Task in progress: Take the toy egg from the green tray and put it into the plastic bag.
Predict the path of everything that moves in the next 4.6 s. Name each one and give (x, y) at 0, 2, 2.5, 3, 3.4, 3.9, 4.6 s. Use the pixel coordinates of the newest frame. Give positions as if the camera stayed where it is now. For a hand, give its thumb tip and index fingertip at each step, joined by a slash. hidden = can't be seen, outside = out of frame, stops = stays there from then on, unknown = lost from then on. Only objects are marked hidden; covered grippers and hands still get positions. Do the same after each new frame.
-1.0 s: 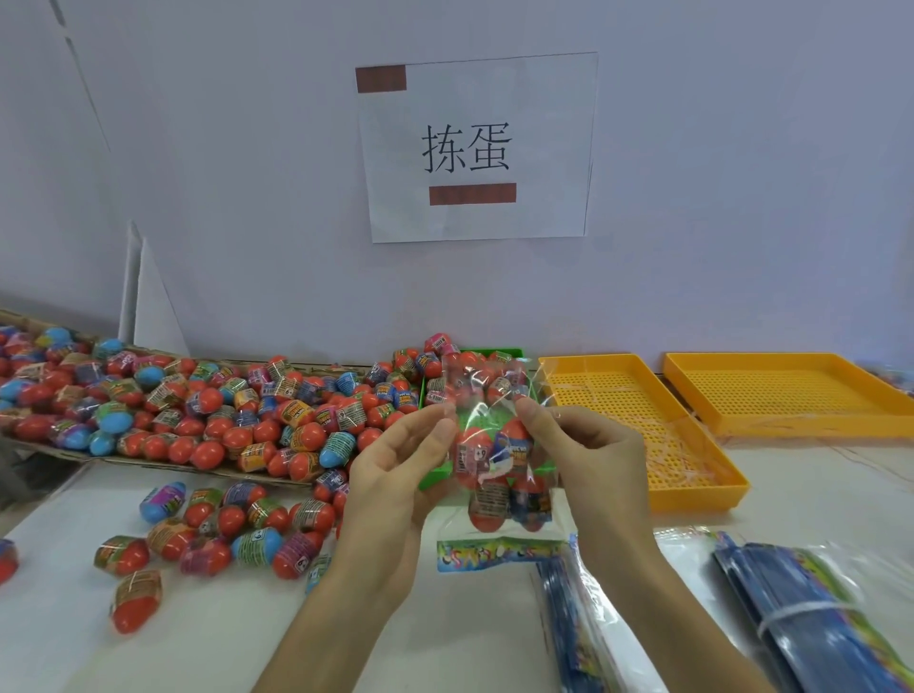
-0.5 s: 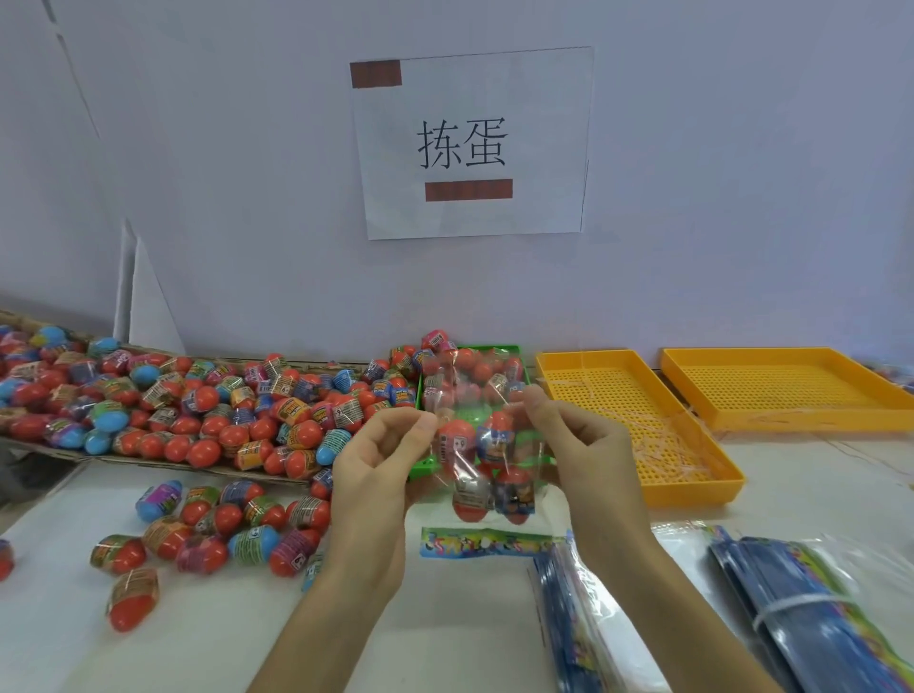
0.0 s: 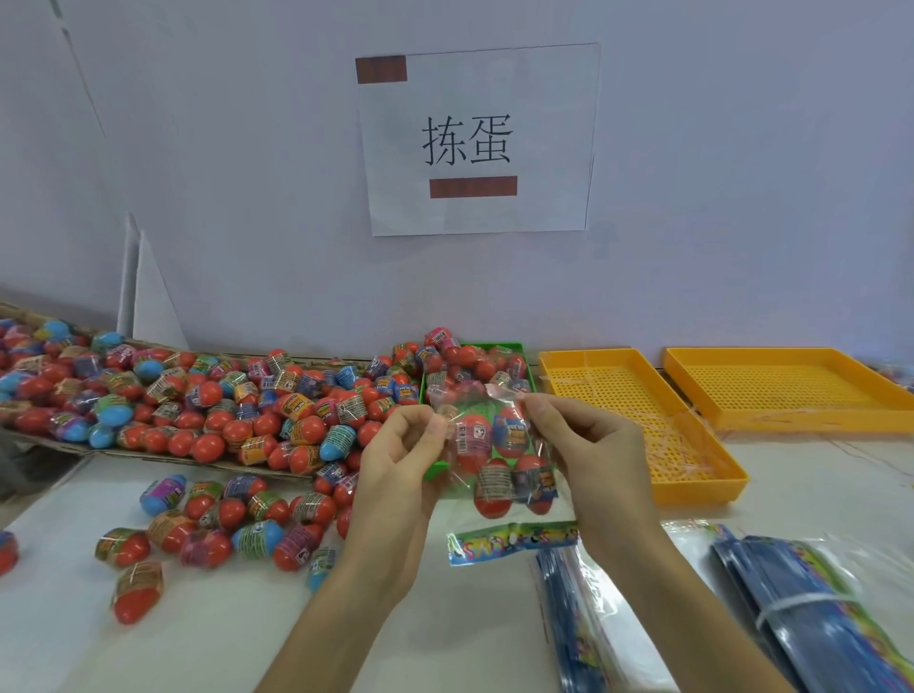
clear plastic bag of toy eggs: (497, 469) (461, 506) (470, 488) (482, 470) (468, 443) (479, 444) (505, 440)
right hand: (535, 403)/(517, 397) (506, 443)/(506, 462) (496, 432)/(491, 429) (523, 433)/(482, 401) (459, 448)/(474, 384) (470, 453)/(465, 390) (523, 405)/(499, 385)

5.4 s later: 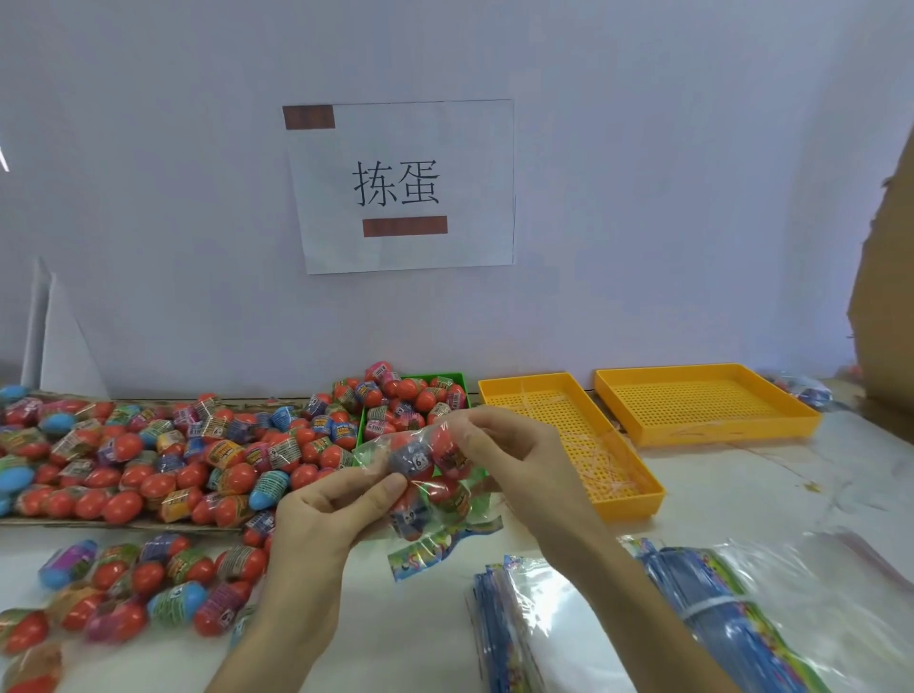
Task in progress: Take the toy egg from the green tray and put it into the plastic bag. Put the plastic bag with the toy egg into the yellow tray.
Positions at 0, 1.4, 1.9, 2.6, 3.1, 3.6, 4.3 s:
clear plastic bag with colorful header: hidden hidden hidden (586, 634) (521, 571) (407, 457) (412, 474)
left hand: (401, 490)/(401, 463) (370, 478)/(387, 480) (360, 472)/(376, 474) (405, 487)/(421, 493) (463, 533)/(462, 512) (374, 471)/(377, 475) (381, 454)/(400, 493)
right hand: (450, 424)/(436, 425) (583, 413)/(562, 422) (431, 426)/(431, 424) (531, 582)/(510, 566) (452, 506)/(454, 507) (469, 450)/(470, 453) (422, 497)/(391, 446)

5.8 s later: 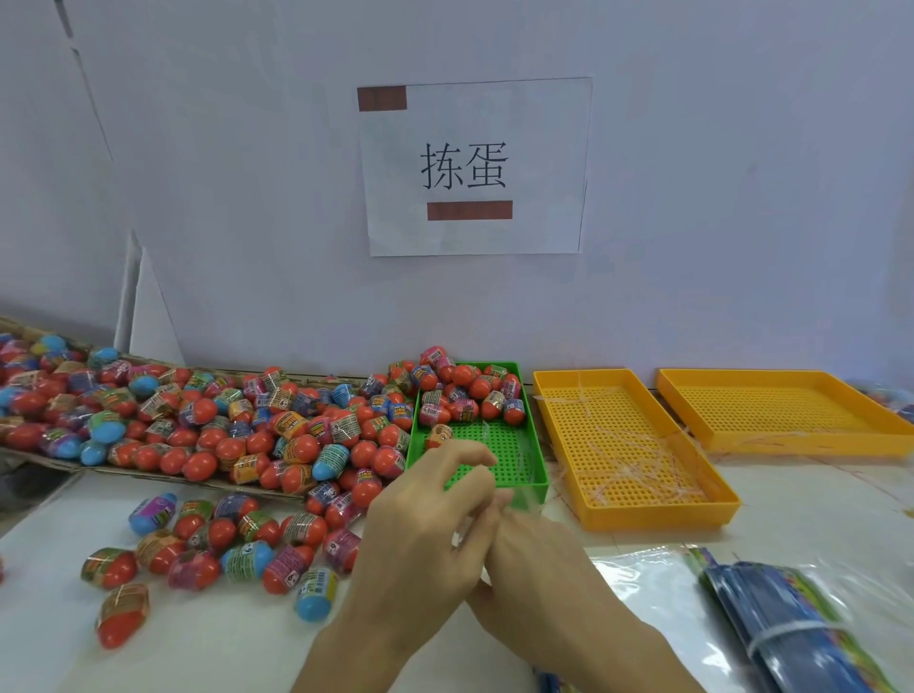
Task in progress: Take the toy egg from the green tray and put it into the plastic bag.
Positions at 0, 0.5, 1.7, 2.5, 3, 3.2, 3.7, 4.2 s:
clear plastic bag with colorful header: (500, 503) (503, 504) (462, 513) (435, 453) (456, 461) (455, 465) (446, 455) (447, 450)
red toy egg with gold wrapper: (438, 437) (438, 437) (438, 437) (463, 422) (490, 406) (466, 444) hidden hidden
left hand: (503, 484)/(482, 506) (545, 530)/(519, 494) (494, 525)/(468, 437) (467, 479)/(431, 423) (478, 487)/(441, 423) (483, 481)/(443, 423) (470, 476)/(436, 424) (471, 477)/(437, 423)
right hand: (464, 558)/(446, 531) (474, 528)/(461, 529) (467, 520)/(459, 526) (430, 430)/(437, 439) (503, 423)/(519, 391) (470, 452)/(482, 426) (529, 404)/(525, 395) (507, 405)/(506, 403)

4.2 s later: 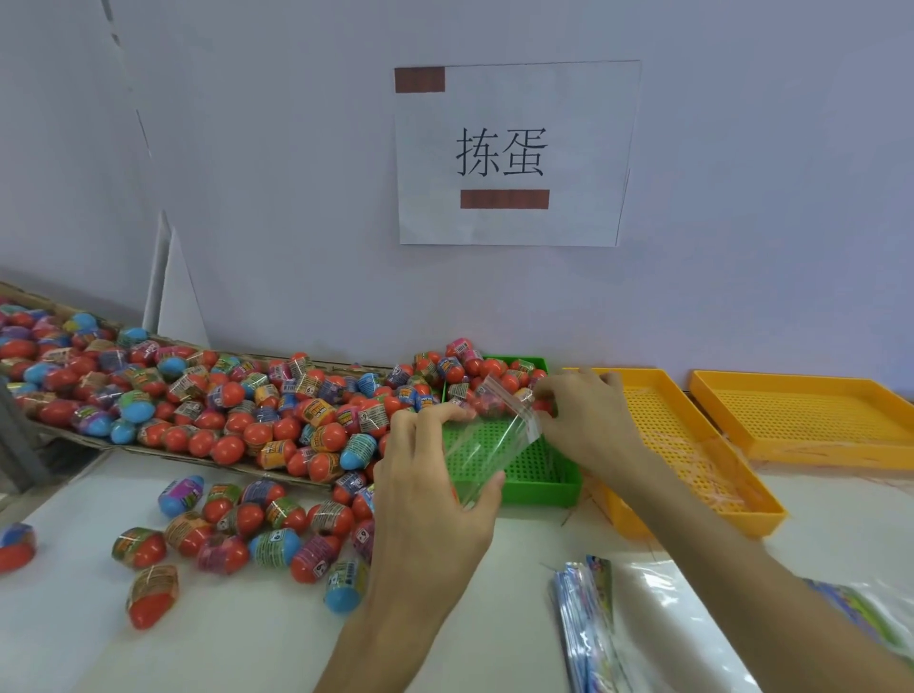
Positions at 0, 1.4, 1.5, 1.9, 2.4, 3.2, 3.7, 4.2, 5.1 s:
clear plastic bag with colorful header: (483, 446) (473, 495) (474, 498) (473, 497) (473, 469) (491, 463) (486, 485) (497, 504) (484, 494)
red toy egg with gold wrapper: hidden (460, 518) (461, 523) (458, 517) (458, 500) (476, 492) (473, 504) (494, 526) (471, 533)
red toy egg with blue wrapper: (543, 406) (509, 475) (508, 487) (490, 493) (485, 462) (507, 462) (505, 474) (522, 487) (500, 493)
red toy egg with gold wrapper: (529, 405) (529, 405) (529, 405) (529, 405) (514, 389) (543, 405) (490, 467) (481, 483) (465, 511)
left hand: (506, 475)/(475, 418) (456, 443)/(479, 450) (457, 442)/(481, 445) (464, 444)/(486, 440) (440, 426)/(465, 419) (474, 436)/(485, 406) (475, 441)/(488, 414) (497, 462)/(494, 422) (453, 426)/(480, 440)
right hand: (538, 402)/(536, 399) (522, 461)/(506, 453) (527, 461)/(499, 461) (534, 460)/(494, 468) (527, 413)/(513, 386) (545, 414)/(551, 388) (490, 480)/(467, 437) (489, 486)/(480, 461) (556, 449)/(522, 420)

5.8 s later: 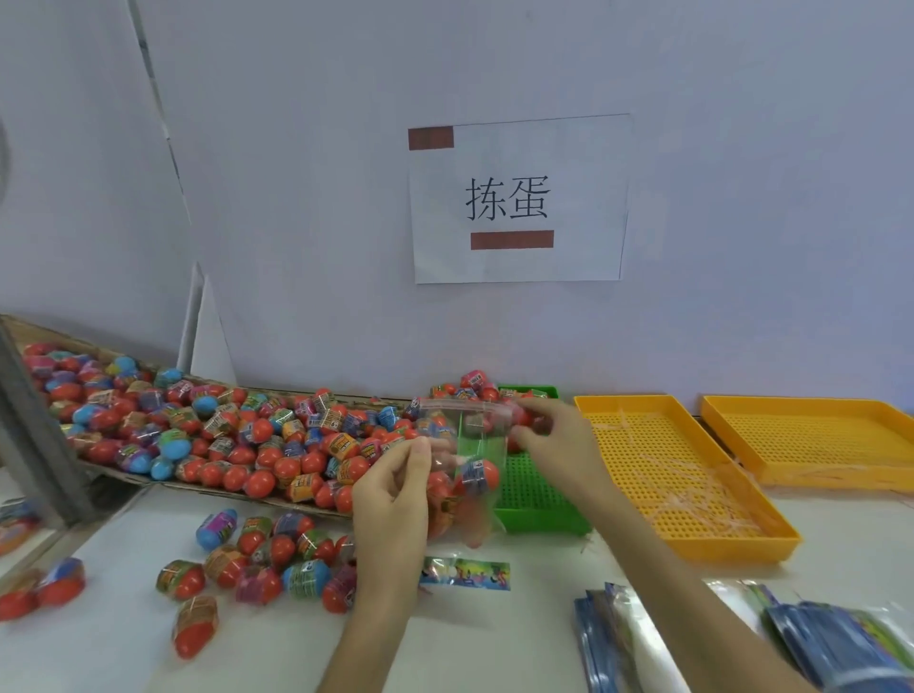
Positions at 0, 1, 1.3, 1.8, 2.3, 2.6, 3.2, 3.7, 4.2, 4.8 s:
clear plastic bag with colorful header: (463, 489) (493, 507) (496, 510) (499, 493) (500, 495) (506, 514) (488, 534) (499, 509) (496, 539) (504, 543)
red toy egg with gold wrapper: (473, 522) (503, 541) (505, 543) (512, 526) (517, 524) (526, 547) (501, 570) (506, 569) (511, 568) (501, 570)
red toy egg with blue wrapper: (480, 477) (512, 492) (523, 496) (519, 484) (514, 486) (528, 498) (508, 522) (520, 506) (525, 536) (528, 546)
red toy egg with gold wrapper: (441, 514) (476, 536) (473, 538) (479, 531) (482, 529) (489, 554) (462, 565) (470, 563) (478, 561) hidden
red toy egg with pink wrapper: (511, 416) (489, 481) (484, 485) (477, 465) (482, 480) (483, 490) (467, 502) (482, 506) (493, 523) (501, 528)
left hand: (419, 439)/(454, 445) (478, 457)/(491, 430) (473, 453)/(486, 428) (491, 465)/(500, 450) (487, 467)/(494, 456) (476, 454)/(495, 453) (453, 444)/(471, 447) (457, 458)/(475, 454) (482, 464)/(492, 457) (492, 466)/(505, 455)
right hand: (512, 425)/(506, 403) (499, 453)/(483, 461) (485, 501)/(479, 461) (531, 448)/(544, 382) (512, 449)/(512, 454) (524, 450)/(523, 446) (536, 432)/(519, 445) (531, 431)/(514, 456) (517, 462)/(521, 442) (506, 462)/(506, 450)

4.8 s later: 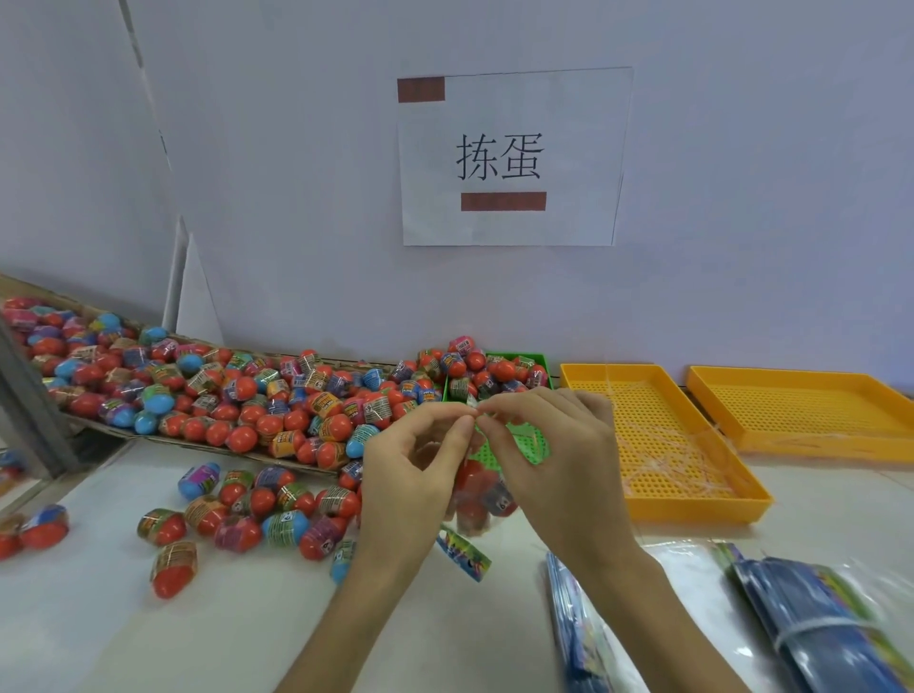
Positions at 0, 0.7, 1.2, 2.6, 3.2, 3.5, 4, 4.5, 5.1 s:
clear plastic bag with colorful header: (476, 494) (462, 507) (468, 514) (464, 513) (425, 471) (385, 457) (409, 470) (430, 492) (489, 473)
red toy egg with gold wrapper: (471, 519) hidden hidden hidden (436, 501) (393, 496) (415, 505) (438, 524) (508, 509)
red toy egg with blue wrapper: (498, 497) (470, 510) (476, 515) (480, 514) (447, 469) (401, 458) (424, 470) (447, 486) (517, 465)
red toy egg with pink wrapper: (473, 479) hidden hidden hidden (417, 450) (364, 446) (389, 454) (415, 463) (472, 453)
thin adhesive backing strip: hidden hidden hidden hidden (529, 394) (559, 405) hidden hidden hidden
left hand: (467, 421)/(480, 409) (468, 437)/(481, 425) (466, 452)/(487, 440) (470, 433)/(488, 425) (380, 394)/(401, 396) (319, 397)/(342, 388) (351, 395)/(375, 396) (383, 396)/(407, 395) (473, 412)/(470, 402)
right hand: (481, 416)/(481, 405) (486, 437)/(486, 438) (500, 435)/(512, 450) (483, 423)/(486, 423) (584, 375)/(579, 390) (584, 369)/(581, 380) (675, 397)/(671, 403) (511, 452)/(516, 404) (534, 442)/(534, 452)

